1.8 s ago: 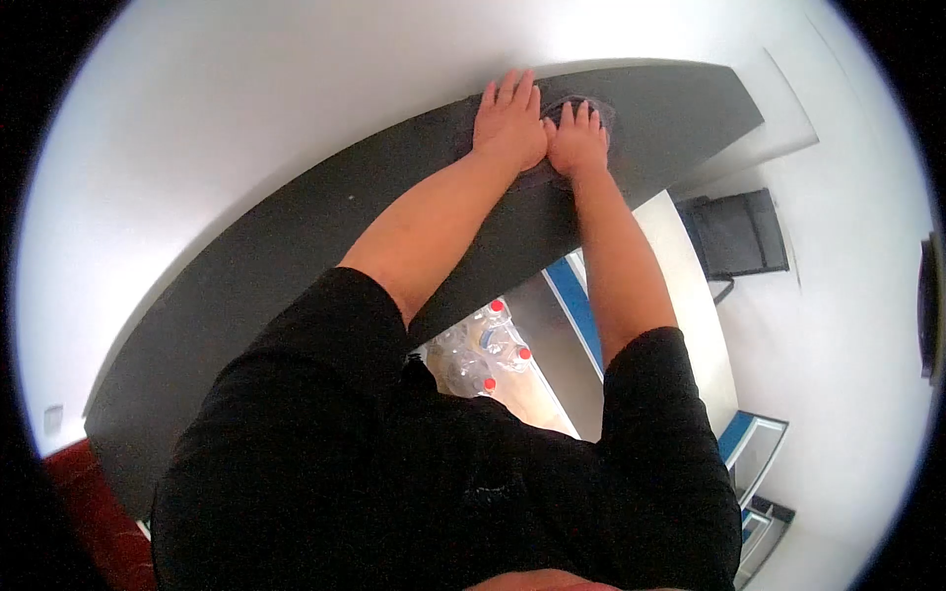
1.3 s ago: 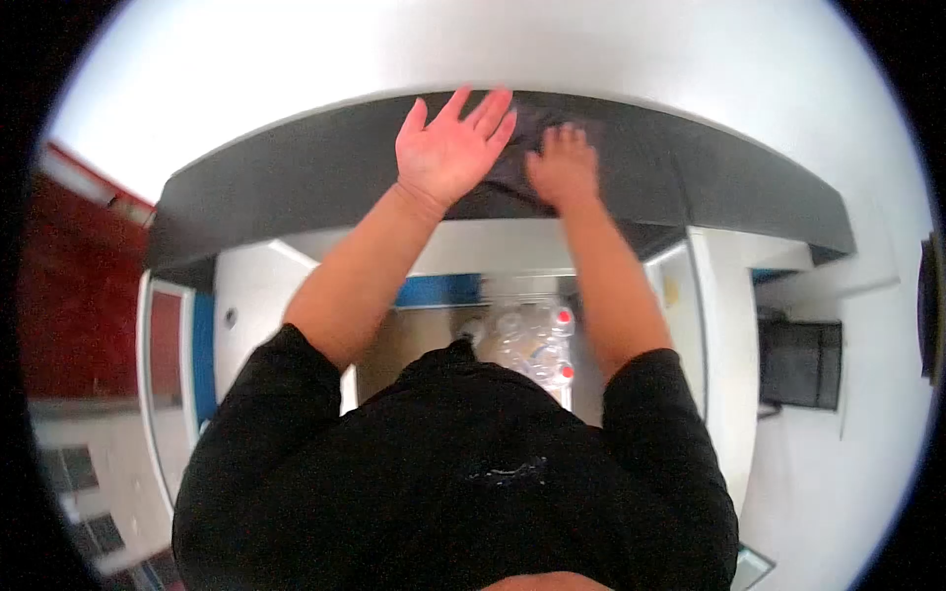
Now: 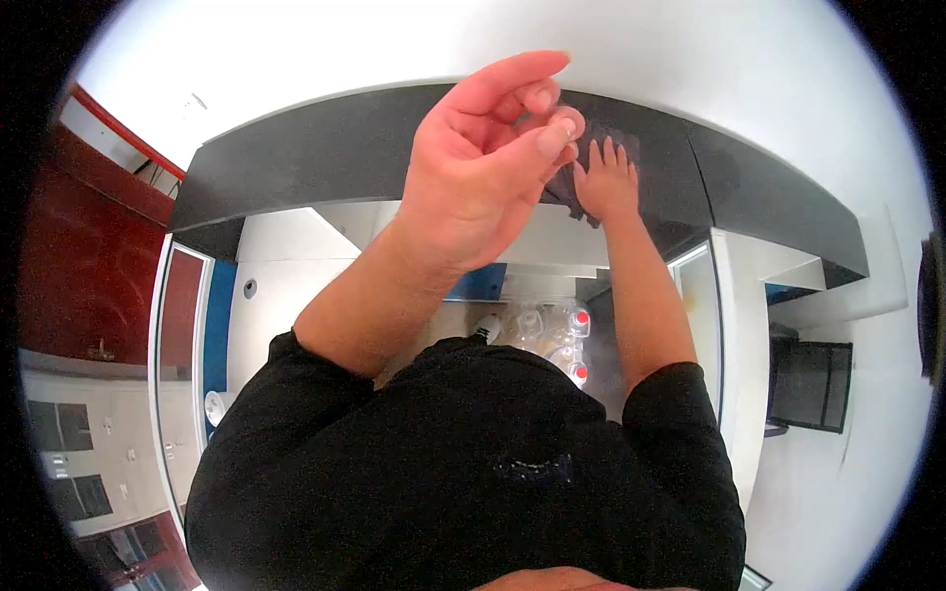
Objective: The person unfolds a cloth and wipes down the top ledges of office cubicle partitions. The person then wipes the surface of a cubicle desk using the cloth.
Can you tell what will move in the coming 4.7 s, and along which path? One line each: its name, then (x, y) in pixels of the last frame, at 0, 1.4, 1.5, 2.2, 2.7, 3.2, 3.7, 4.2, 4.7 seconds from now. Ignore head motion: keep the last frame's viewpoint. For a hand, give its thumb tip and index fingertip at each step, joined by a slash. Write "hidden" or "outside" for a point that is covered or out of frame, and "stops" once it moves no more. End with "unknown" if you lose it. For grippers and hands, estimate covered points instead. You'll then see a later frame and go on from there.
dark gray cloth: (591, 165) (624, 166) (654, 175) (718, 175) (710, 190) (591, 466) (520, 568) (484, 586) (425, 587)
left hand: (550, 138)/(559, 49) (634, 179)/(649, 158) (661, 183)/(676, 166) (723, 165)/(736, 161) (703, 186)/(708, 165) (592, 449)/(607, 452) (531, 550)/(536, 552) (499, 590)/outside outside
right hand: (579, 165)/(598, 142) (646, 176)/(670, 164) (672, 183)/(696, 176) (731, 165)/(750, 170) (717, 211)/(721, 211) (584, 480)/(594, 480) (511, 583)/(511, 582) (476, 579)/(465, 584) (422, 572)/(412, 571)

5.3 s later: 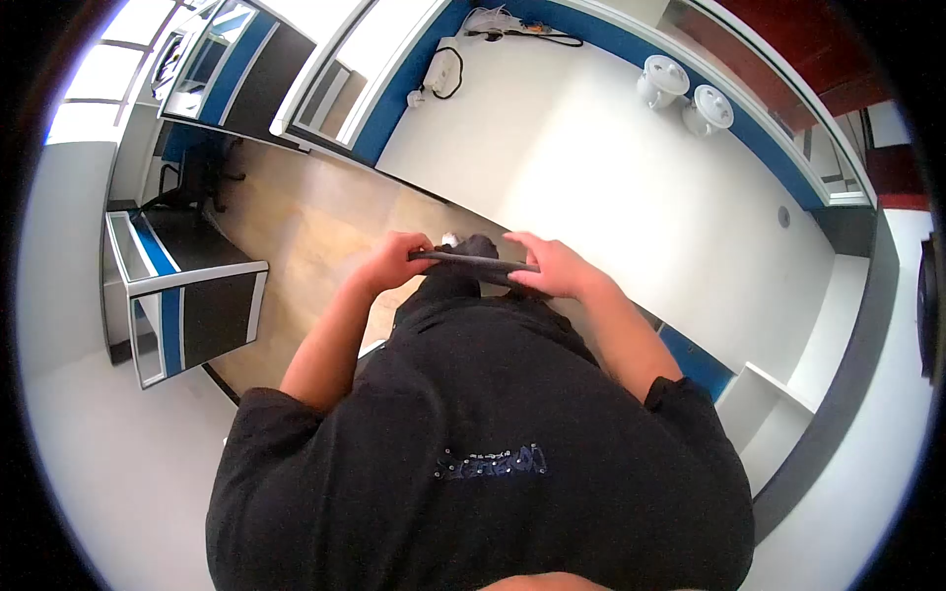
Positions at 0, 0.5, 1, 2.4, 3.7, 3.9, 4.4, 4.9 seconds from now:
dark gray cloth: (473, 262) (480, 239) (470, 208) (458, 156) (479, 163) (537, 184) (673, 246) (642, 218)
left hand: (430, 262)/(430, 253) (432, 224)/(430, 215) (397, 214)/(393, 204) (417, 164)/(419, 139) (481, 189)/(479, 159) (532, 212)/(539, 184) (676, 263)/(692, 248) (639, 225)/(653, 208)
right hand: (516, 277)/(518, 255) (529, 249)/(531, 242) (539, 201)/(547, 196) (480, 170)/(499, 144) (486, 179)/(492, 156) (548, 202)/(554, 183) (684, 262)/(696, 249) (646, 229)/(671, 213)

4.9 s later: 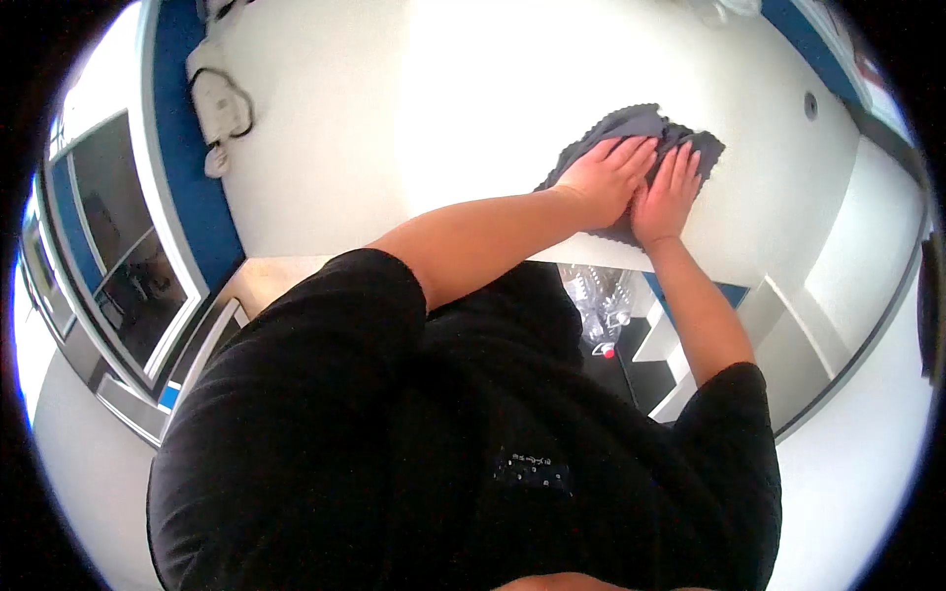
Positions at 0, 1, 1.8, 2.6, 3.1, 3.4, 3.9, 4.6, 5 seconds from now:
dark gray cloth: (633, 165) (400, 36) outside (521, 113) (522, 119) (522, 122) (523, 127) (728, 63) (588, 131)
white lidded ceramic mug: outside outside outside (684, 102) outside outside stops
white lidded ceramic mug: outside outside outside outside outside outside (742, 15) (786, 211) (780, 136)
left hand: (633, 189)/(650, 153) (414, 31)/outside outside (503, 124)/(496, 70) unknown
right hand: (639, 174)/(674, 147) (433, 35)/outside (667, 46)/(646, 58) (678, 157)/(654, 165) outside/(604, 3) (684, 11)/(685, 22) (745, 57)/(730, 63) (767, 236)/(757, 245) (770, 169)/(758, 183)

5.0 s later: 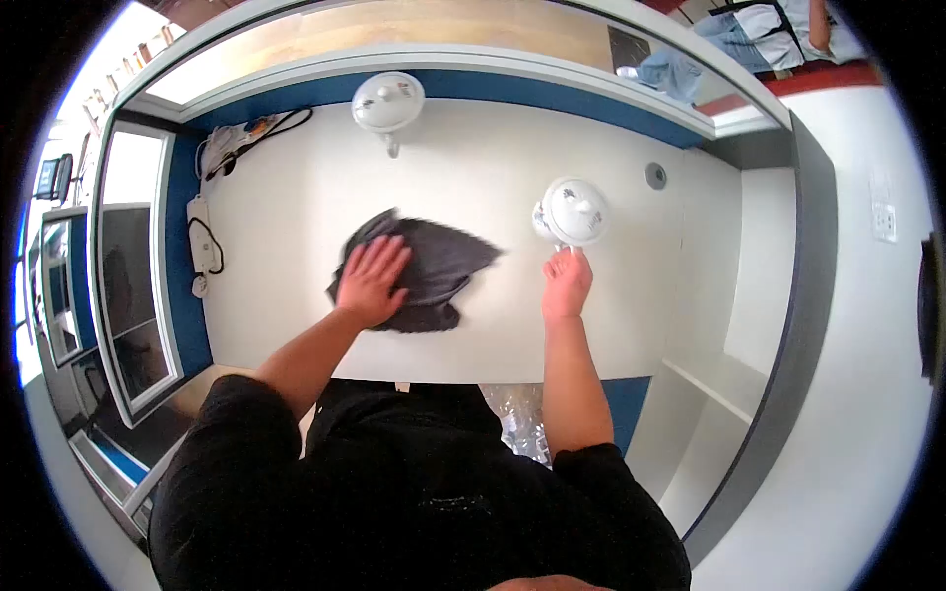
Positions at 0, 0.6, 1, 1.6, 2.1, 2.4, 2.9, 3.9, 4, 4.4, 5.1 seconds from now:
dark gray cloth: (409, 272) (301, 277) (301, 278) (297, 325) (438, 330) (478, 292) (563, 181) (585, 331) (589, 329) (633, 289) (687, 196)
white lidded ceramic mug: (571, 214) (474, 114) stops
left hand: (401, 285)/(399, 245) (306, 277)/(273, 266) (317, 275)/(288, 253) (304, 345)/(276, 323) (442, 344)/(448, 303) (491, 294)/(490, 254) (575, 175)/(576, 143) (578, 351)/(596, 325) (589, 345)/(605, 319) (637, 305)/(647, 277) (704, 205)/(705, 178)
right hand: (576, 250)/(567, 268) (486, 142)/(480, 159) (399, 232)/(402, 224) (298, 336)/(294, 301) (460, 334)/(498, 314) (497, 293)/(532, 268) (583, 175)/(603, 152) (601, 343)/(629, 342) (609, 333)/(640, 337) (649, 285)/(679, 281) (702, 183)/(724, 177)

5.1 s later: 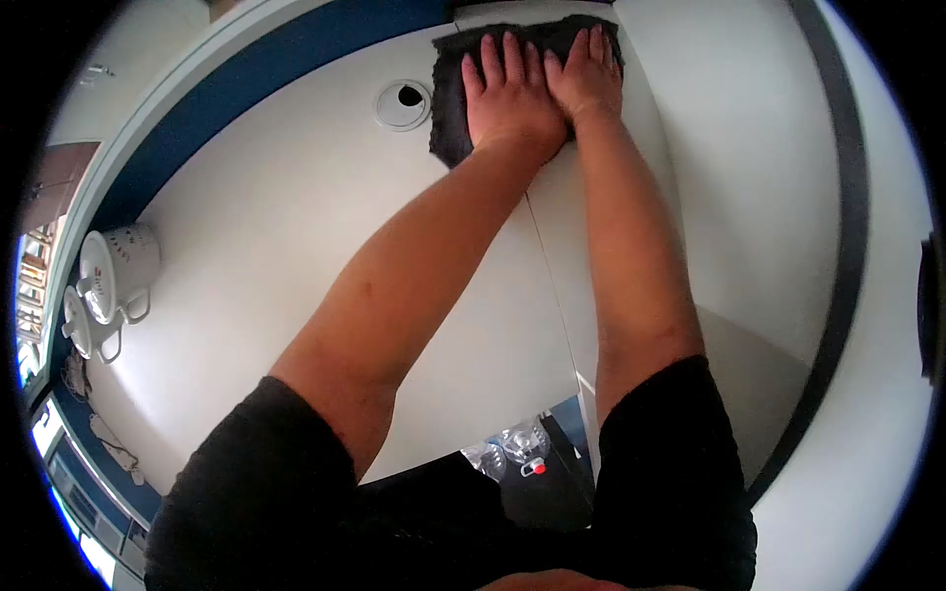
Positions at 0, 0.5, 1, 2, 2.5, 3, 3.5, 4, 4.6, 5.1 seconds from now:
dark gray cloth: (520, 89) (514, 72) (594, 167) (437, 401) (516, 406) (612, 388) (666, 352) (667, 414) (619, 513) (546, 515)
left hand: (549, 92)/(530, 43) (582, 62)/(554, 21) (623, 187)/(620, 139) (438, 431)/(433, 381) (528, 440)/(546, 399) (616, 425)/(646, 390) (668, 395)/(694, 357) (658, 442)/(686, 417) (632, 516)/(649, 503) (505, 535)/(510, 518)
right hand: (542, 53)/(583, 26) (560, 27)/(597, 6) (633, 151)/(664, 132) (482, 383)/(555, 366) (567, 392)/(624, 383) (649, 373)/(687, 362) (689, 341)/(717, 323) (699, 413)/(712, 396) (630, 515)/(639, 511) (558, 522)/(562, 510)

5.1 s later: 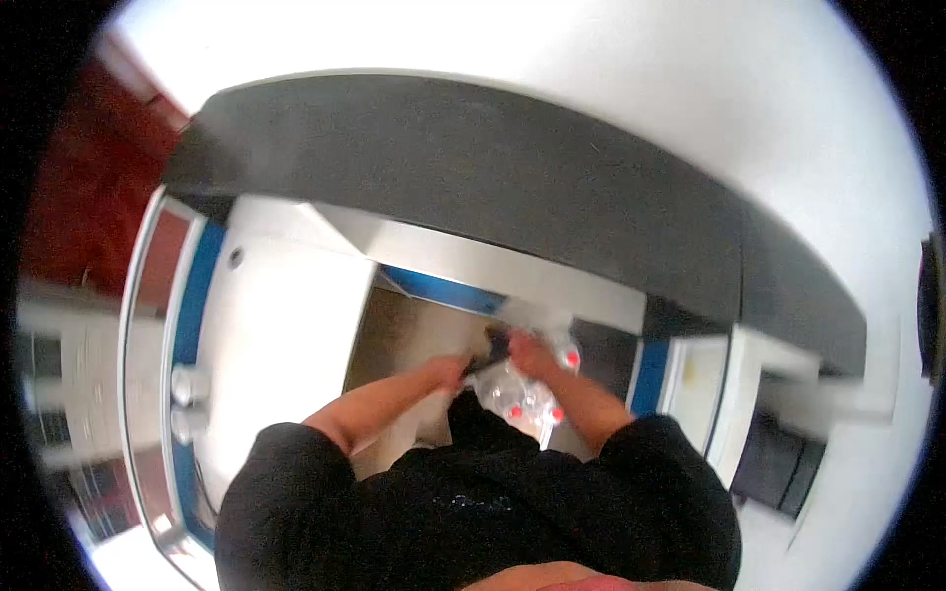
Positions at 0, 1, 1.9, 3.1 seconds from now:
dark gray cloth: (489, 352) outside outside outside
left hand: (465, 383)/(463, 372) outside outside outside
right hand: (515, 353)/(514, 344) outside outside outside

